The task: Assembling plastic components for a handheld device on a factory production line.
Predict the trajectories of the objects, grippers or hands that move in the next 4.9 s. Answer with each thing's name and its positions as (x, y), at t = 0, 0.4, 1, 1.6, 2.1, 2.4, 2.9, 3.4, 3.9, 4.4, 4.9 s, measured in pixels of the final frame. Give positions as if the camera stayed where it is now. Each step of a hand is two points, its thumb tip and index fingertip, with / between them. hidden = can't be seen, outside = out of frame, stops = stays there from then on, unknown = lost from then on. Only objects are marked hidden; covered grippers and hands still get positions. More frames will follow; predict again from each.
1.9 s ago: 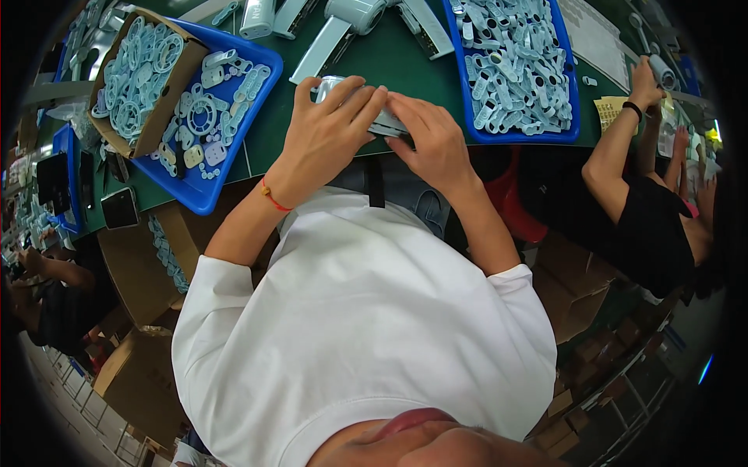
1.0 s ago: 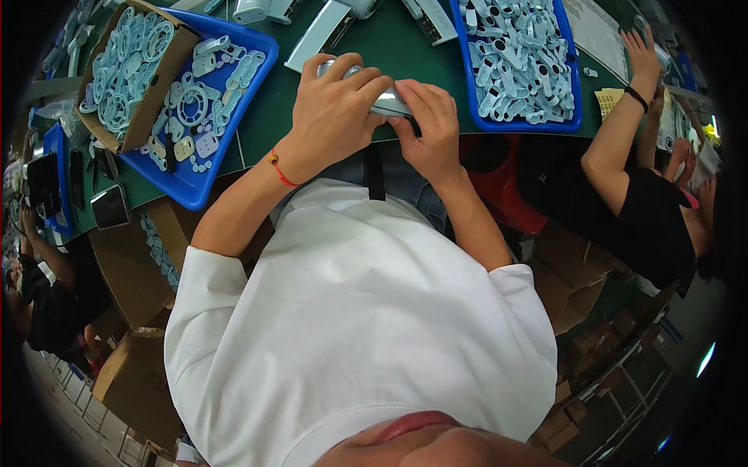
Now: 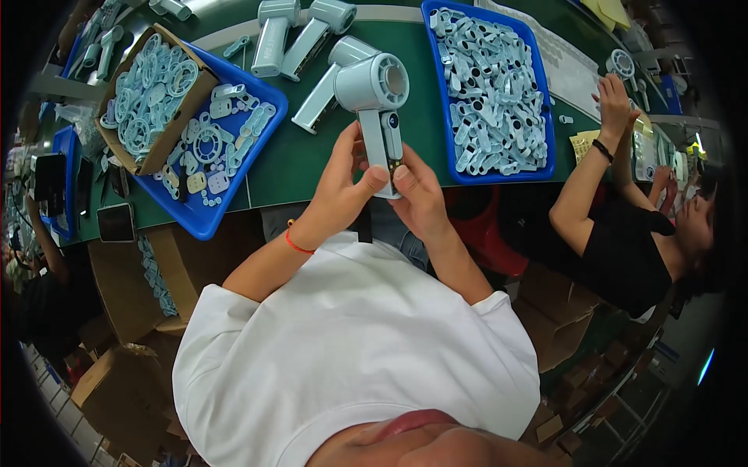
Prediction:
light blue handheld fan: (376, 114) outside outside outside hidden hidden hidden hidden hidden hidden hidden
light blue handheld fan: hidden outside outside (260, 107) (340, 137) (361, 145) (370, 146) (368, 150) (400, 152) (328, 161) (339, 154)
small light blue plastic cover: hidden hidden hidden (399, 166) (396, 160) (374, 173) (376, 174) (368, 175) hidden hidden hidden
left hand: (390, 165)/(368, 121) outside outside (277, 124)/(281, 87) (359, 185)/(344, 134) (378, 201)/(351, 139) (380, 196)/(350, 136) (369, 192)/(350, 146) (362, 190)/(347, 132) (373, 215)/(384, 210) (342, 173)/(347, 141)
right hand: (393, 164)/(377, 134) (445, 145)/(445, 123) (459, 62)/(454, 48) (397, 169)/(402, 147) (396, 161)/(396, 135) (374, 177)/(376, 160) (376, 171)/(384, 166) (368, 167)/(379, 166) (366, 177)/(373, 141) (358, 170)/(348, 135) (359, 174)/(362, 140)

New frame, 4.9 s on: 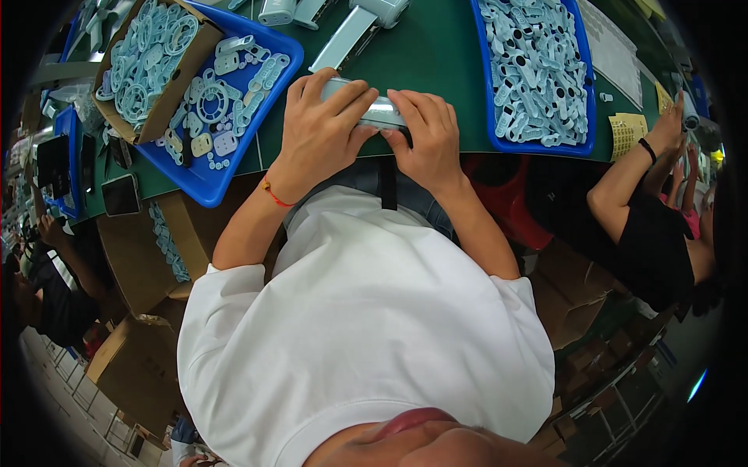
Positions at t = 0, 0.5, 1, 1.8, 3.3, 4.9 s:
light blue handheld fan: (362, 107) (366, 108) (377, 84) outside outside hidden
left hand: (366, 128)/(374, 92) (366, 126)/(374, 94) (363, 115)/(325, 68) outside outside unknown
right hand: (385, 130)/(390, 91) (385, 132)/(389, 94) (398, 134)/(389, 102) (525, 97)/(528, 78) (520, 33)/(523, 9) (442, 132)/(441, 95)

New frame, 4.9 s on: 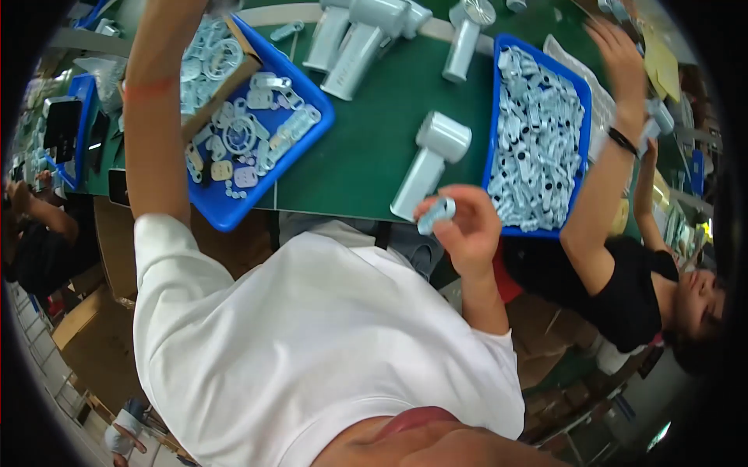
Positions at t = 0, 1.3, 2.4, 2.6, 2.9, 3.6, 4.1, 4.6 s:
light blue handheld fan: (222, 6) (381, 167) (314, 182) (318, 183) (341, 185) (326, 183) (338, 178) (359, 179)
light blue handheld fan: (430, 161) (430, 161) (430, 161) (430, 161) (430, 161) (430, 161) (356, 69) (348, 78)
small light blue plastic cover: (436, 215) (382, 197) hidden hidden hidden hidden hidden hidden
left hand: outside (381, 216)/(368, 156) (305, 232)/(286, 219) (333, 211)/(331, 179) (349, 205)/(356, 175) (366, 220)/(353, 165) (355, 203)/(352, 166) (363, 179)/(366, 151)
right hand: (434, 224)/(442, 189) (385, 194)/(395, 187) (322, 201)/(330, 151) (340, 205)/(334, 159) (362, 205)/(364, 169) (338, 227)/(353, 180) (360, 101)/(369, 62) (430, 13)/(427, 0)

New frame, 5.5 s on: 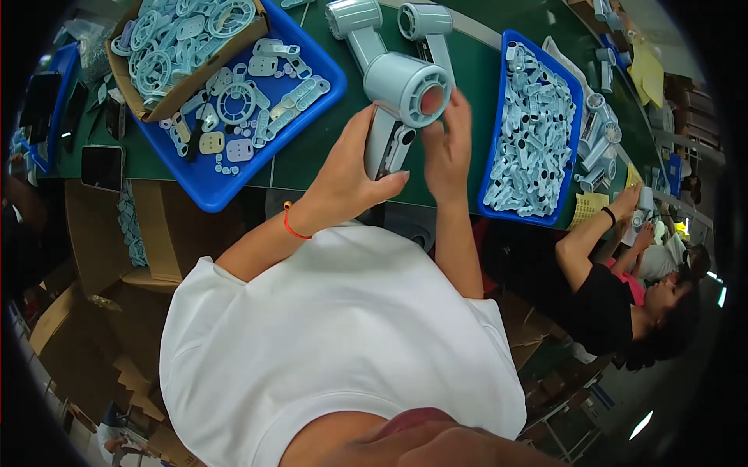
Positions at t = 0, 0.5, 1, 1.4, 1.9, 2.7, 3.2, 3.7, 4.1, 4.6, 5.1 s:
light blue handheld fan: (397, 113) (383, 159) (386, 165) (409, 149) outside outside hidden hidden hidden hidden hidden
light blue handheld fan: hidden hidden hidden hidden outside outside (436, 120) (421, 128) (420, 131) (445, 144) (381, 161)
small light blue plastic cover: (401, 147) (409, 158) (416, 168) (422, 175) outside hidden hidden hidden hidden hidden hidden
small light blue plastic cover: hidden hidden hidden hidden hidden (524, 150) (434, 158) (423, 162) (417, 162) hidden hidden
left hand: (403, 181)/(381, 104) (385, 224)/(402, 213) (386, 182)/(406, 161) (388, 184)/(356, 122) (473, 9)/outside outside (439, 194)/(419, 113) (416, 183)/(405, 111) (411, 179)/(405, 116) (409, 200)/(427, 125) (404, 259)/(424, 271)
right hand: (413, 121)/(431, 86) (398, 190)/(407, 145) (400, 190)/(416, 163) (415, 202)/(405, 167) (512, 156)/(527, 144) (518, 155)/(530, 134) (435, 157)/(440, 138) (425, 161)/(428, 149) (420, 157)/(427, 155) (408, 166)/(422, 129) (394, 172)/(411, 141)

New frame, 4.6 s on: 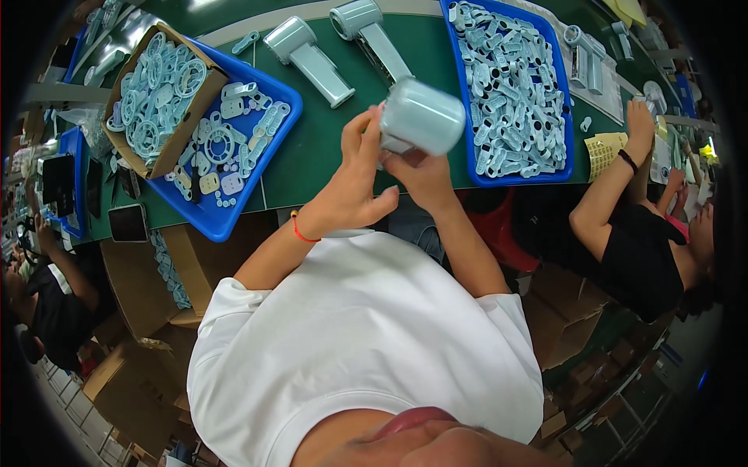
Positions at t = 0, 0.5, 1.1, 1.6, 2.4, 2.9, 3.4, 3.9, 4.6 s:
light blue handheld fan: (413, 123) (361, 158) (362, 154) (366, 155) outside outside hidden hidden hidden
light blue handheld fan: hidden hidden hidden hidden outside outside outside (347, 138) (365, 124)
left hand: (391, 187)/(381, 110) (397, 246)/(416, 252) (366, 178)/(370, 142) (366, 174)/(371, 144) outside outside outside (363, 169)/(363, 144) (380, 169)/(362, 117)
right hand: (379, 154)/(385, 116) (375, 165)/(373, 130) (385, 173)/(382, 141) (386, 174)/(382, 142) (470, 122)/(481, 91) (504, 127)/(503, 111) (510, 71)/(513, 62) (408, 164)/(409, 148) (404, 149)/(404, 130)

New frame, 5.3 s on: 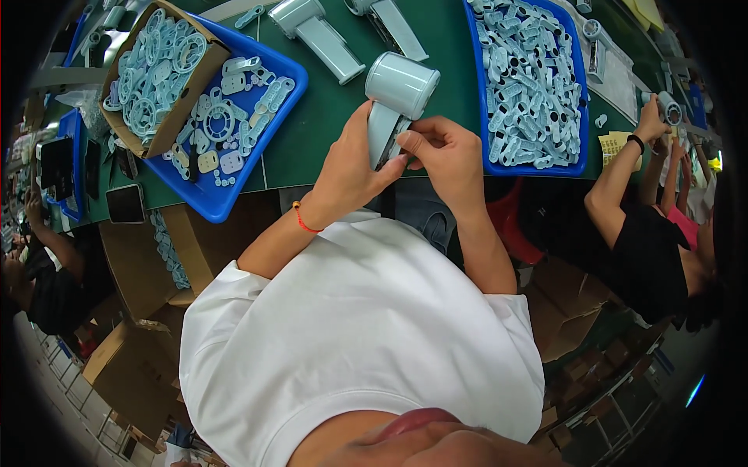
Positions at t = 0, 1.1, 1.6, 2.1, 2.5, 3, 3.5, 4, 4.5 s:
light blue handheld fan: (392, 107) (394, 100) (428, 117) (360, 123) (360, 123) (362, 124) (391, 33) outside outside
small light blue plastic cover: (397, 139) (399, 128) hidden hidden hidden hidden (374, 71) hidden hidden
left hand: (404, 160)/(374, 98) (395, 148)/(383, 96) (352, 169)/(367, 151) (372, 154)/(376, 113) (366, 145)/(368, 110) (365, 146)/(369, 113) (417, 80)/(400, 47) outside outside
right hand: (399, 136)/(404, 131) (397, 123)/(397, 118) (390, 135)/(396, 119) (384, 151)/(375, 107) (383, 145)/(385, 112) (387, 147)/(384, 110) (390, 143)/(409, 70) (528, 67)/(528, 54) (517, 36)/(503, 16)

